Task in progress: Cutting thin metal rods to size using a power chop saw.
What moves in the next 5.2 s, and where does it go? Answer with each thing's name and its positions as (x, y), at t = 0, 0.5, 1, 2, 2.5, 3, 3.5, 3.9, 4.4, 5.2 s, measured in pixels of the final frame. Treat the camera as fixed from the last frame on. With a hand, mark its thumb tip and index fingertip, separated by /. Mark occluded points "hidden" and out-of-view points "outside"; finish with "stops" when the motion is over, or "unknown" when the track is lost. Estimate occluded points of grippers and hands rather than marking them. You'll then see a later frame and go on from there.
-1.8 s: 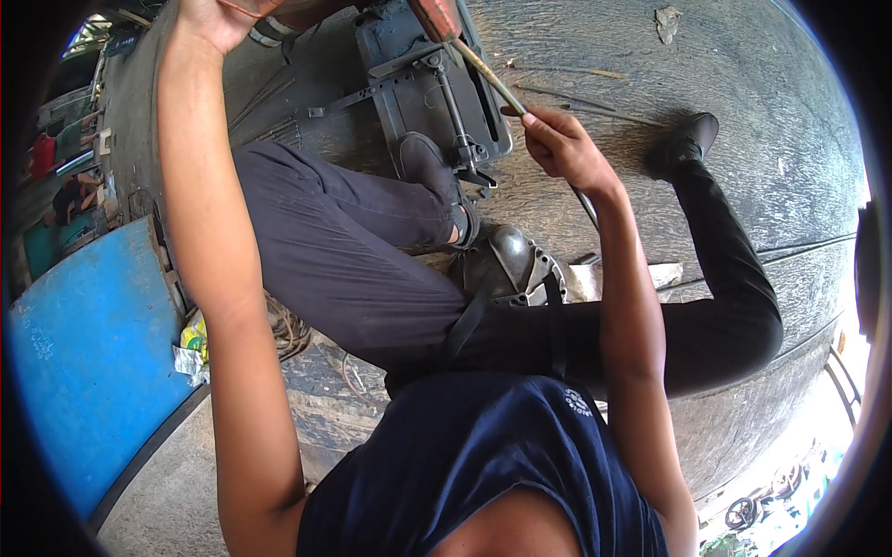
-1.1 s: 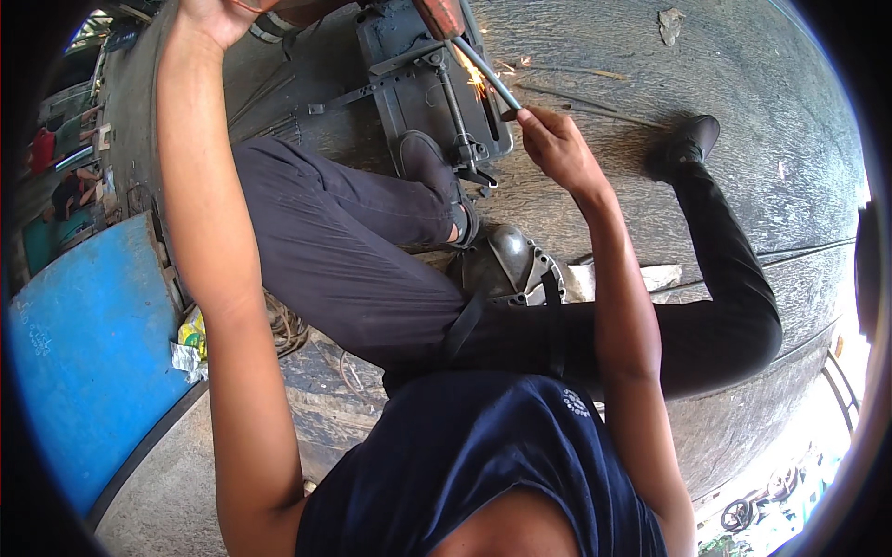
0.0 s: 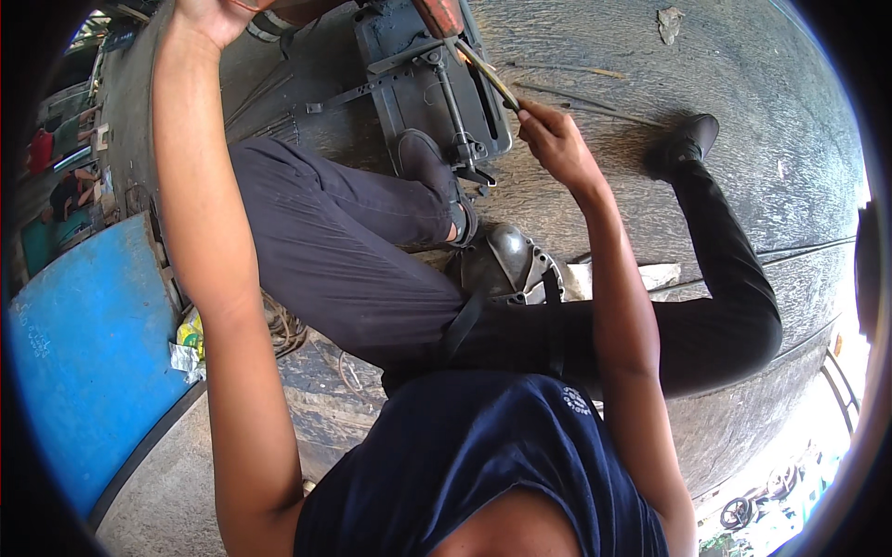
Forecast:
short steel rod: (532, 128) (534, 120) (550, 122) (569, 23) (578, 19) (602, 44) (704, 63) (772, 28) hidden hidden
orange chop saw: (414, 49) (413, 47) (411, 44) (414, 43) (416, 39) (405, 36) (392, 22) (387, 14) (388, 24) (388, 24)
right hand: (522, 113)/(511, 107) (528, 107)/(515, 99) (543, 118)/(530, 102) (532, 23)/(546, 26) (532, 21)/(547, 22) (567, 36)/(584, 45) (698, 51)/(697, 82) (756, 16)/(739, 24) unknown

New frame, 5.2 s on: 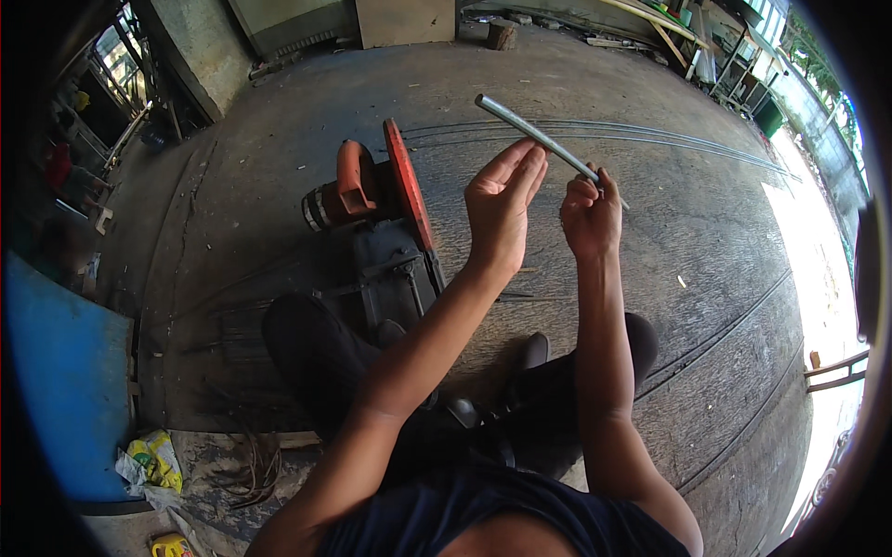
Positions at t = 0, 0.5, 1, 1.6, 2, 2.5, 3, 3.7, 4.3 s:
short steel rod: (564, 155) (561, 148) (462, 102) (260, 163) (213, 281) (215, 319) (215, 346) (260, 336) hidden
left hand: (534, 154)/(537, 138) (521, 150)/(524, 136) (308, 148)/(336, 128) (145, 250)/(155, 228) (163, 307)/(159, 291) (218, 320)/(223, 318) (218, 344)/(221, 345) (207, 341)/(198, 351) (213, 321)/(201, 328)
right hand: (605, 170)/(593, 165) (615, 163)/(597, 155) (481, 79)/(429, 91) (253, 152)/(217, 176) (225, 265)/(199, 285) (254, 311)/(235, 323) (240, 354)/(239, 342) (282, 329)/(283, 328) (286, 368)/(286, 363)

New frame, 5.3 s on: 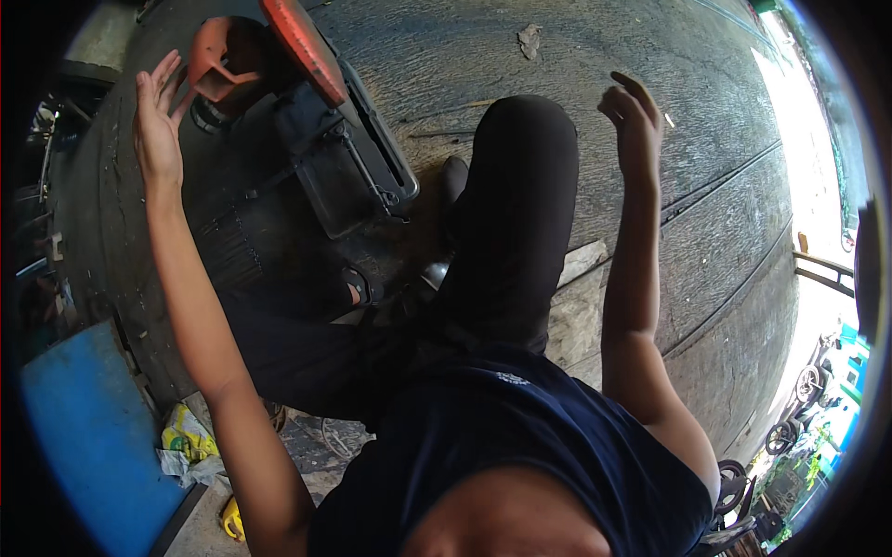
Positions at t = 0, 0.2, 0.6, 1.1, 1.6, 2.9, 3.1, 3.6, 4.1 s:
bunch of short metal rod offcuts: (443, 128) (443, 128) (443, 128) (457, 131) (464, 131) (484, 86) (488, 67) (473, 98) (473, 96)
left hand: (137, 77)/(171, 54) (157, 51)/(186, 41) (159, 44)/(174, 44) (161, 44)/(177, 39) (165, 41)/(181, 39) (168, 42)/(184, 37) unknown
right hand: (611, 94)/(603, 77) (514, 120)/(517, 104) (480, 147)/(464, 119) (486, 138)/(474, 124) (476, 138)/(470, 130) (478, 91)/(479, 95) (469, 64)/(477, 73) (459, 93)/(464, 104) (464, 94)/(461, 101)

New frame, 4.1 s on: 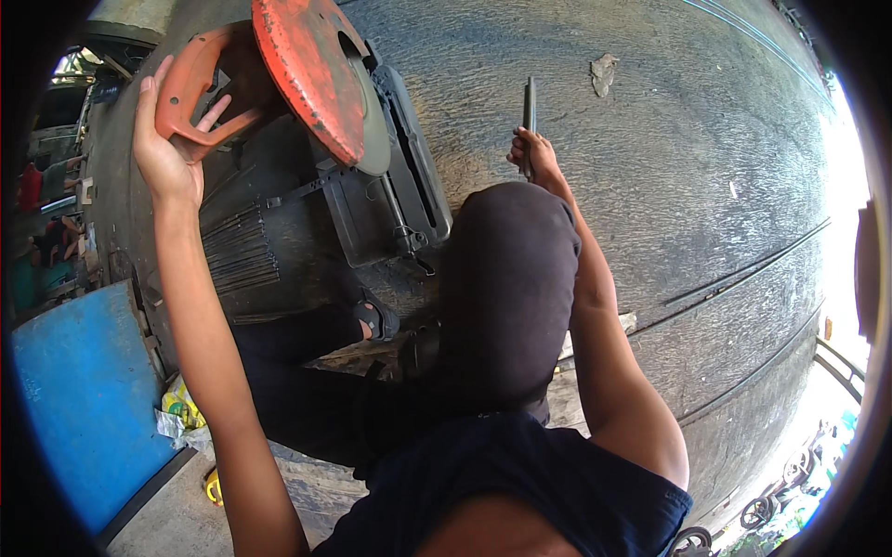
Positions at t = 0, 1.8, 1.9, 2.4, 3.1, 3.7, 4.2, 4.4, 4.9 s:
bunch of short metal rod offcuts: (530, 132) hidden (79, 336) (217, 349) (260, 319) hidden hidden hidden hidden
orange chop saw: (328, 125) (286, 161) (286, 161) (286, 161) (286, 161) (286, 161) (286, 161) (307, 132) (313, 104)
left hand: (144, 79)/(177, 56) (33, 286)/(66, 181) (58, 370)/(59, 299) (190, 370)/(191, 358) (233, 333)/(253, 328) (116, 297)/(130, 273) unknown

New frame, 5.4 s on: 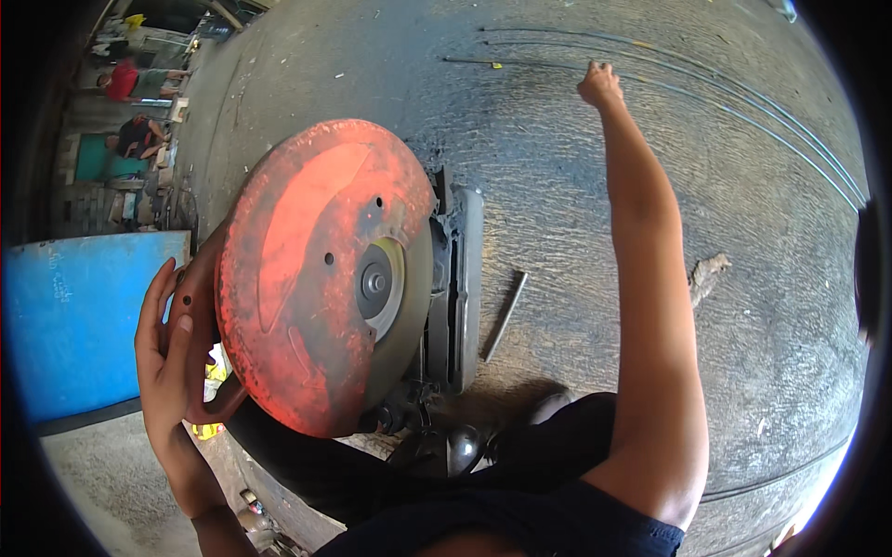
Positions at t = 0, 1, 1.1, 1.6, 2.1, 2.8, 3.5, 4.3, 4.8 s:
long thin steel rod: (683, 92) (654, 104) (653, 106) (699, 109) hidden outside outside (555, 455) (591, 407)
orange chop saw: (341, 285) (338, 286) (339, 288) (335, 292) (336, 312) (282, 444) stops
left hand: (182, 319)/(169, 266) (180, 316)/(161, 268) (180, 317)/(160, 269) (188, 310)/(179, 262) (182, 276)/(207, 244) (178, 480)/(181, 453) (318, 396)/(324, 400) (373, 334)/(373, 339) (151, 306)/(184, 273)
right hand: (585, 79)/(591, 66) (603, 95)/(605, 88) (603, 94)/(606, 88) (622, 80)/(627, 81) (841, 204)/(834, 170) outside/(606, 547) (586, 435)/(590, 424) (565, 382)/(571, 373) (572, 362)/(577, 350)

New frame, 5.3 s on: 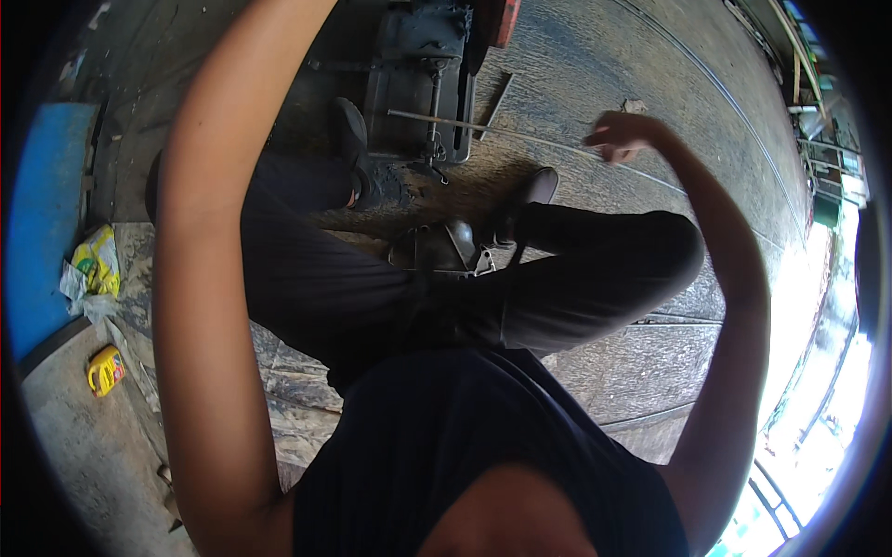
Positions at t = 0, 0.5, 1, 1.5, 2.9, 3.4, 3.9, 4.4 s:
long thin steel rod: (613, 162) (613, 162) (613, 162) (613, 162) (588, 110) (584, 93) (576, 74) (562, 72)
orange chop saw: (435, 49) (437, 51) (435, 54) (436, 55) (441, 30) (442, 20) (434, 19) (431, 15)
right hand: (588, 147)/(588, 151) (429, 186)/(434, 187) (441, 171)/(437, 179) (449, 175)/(440, 177) (548, 107)/(539, 98) (542, 89)/(536, 86) (535, 74)/(530, 72) (518, 74)/(511, 73)

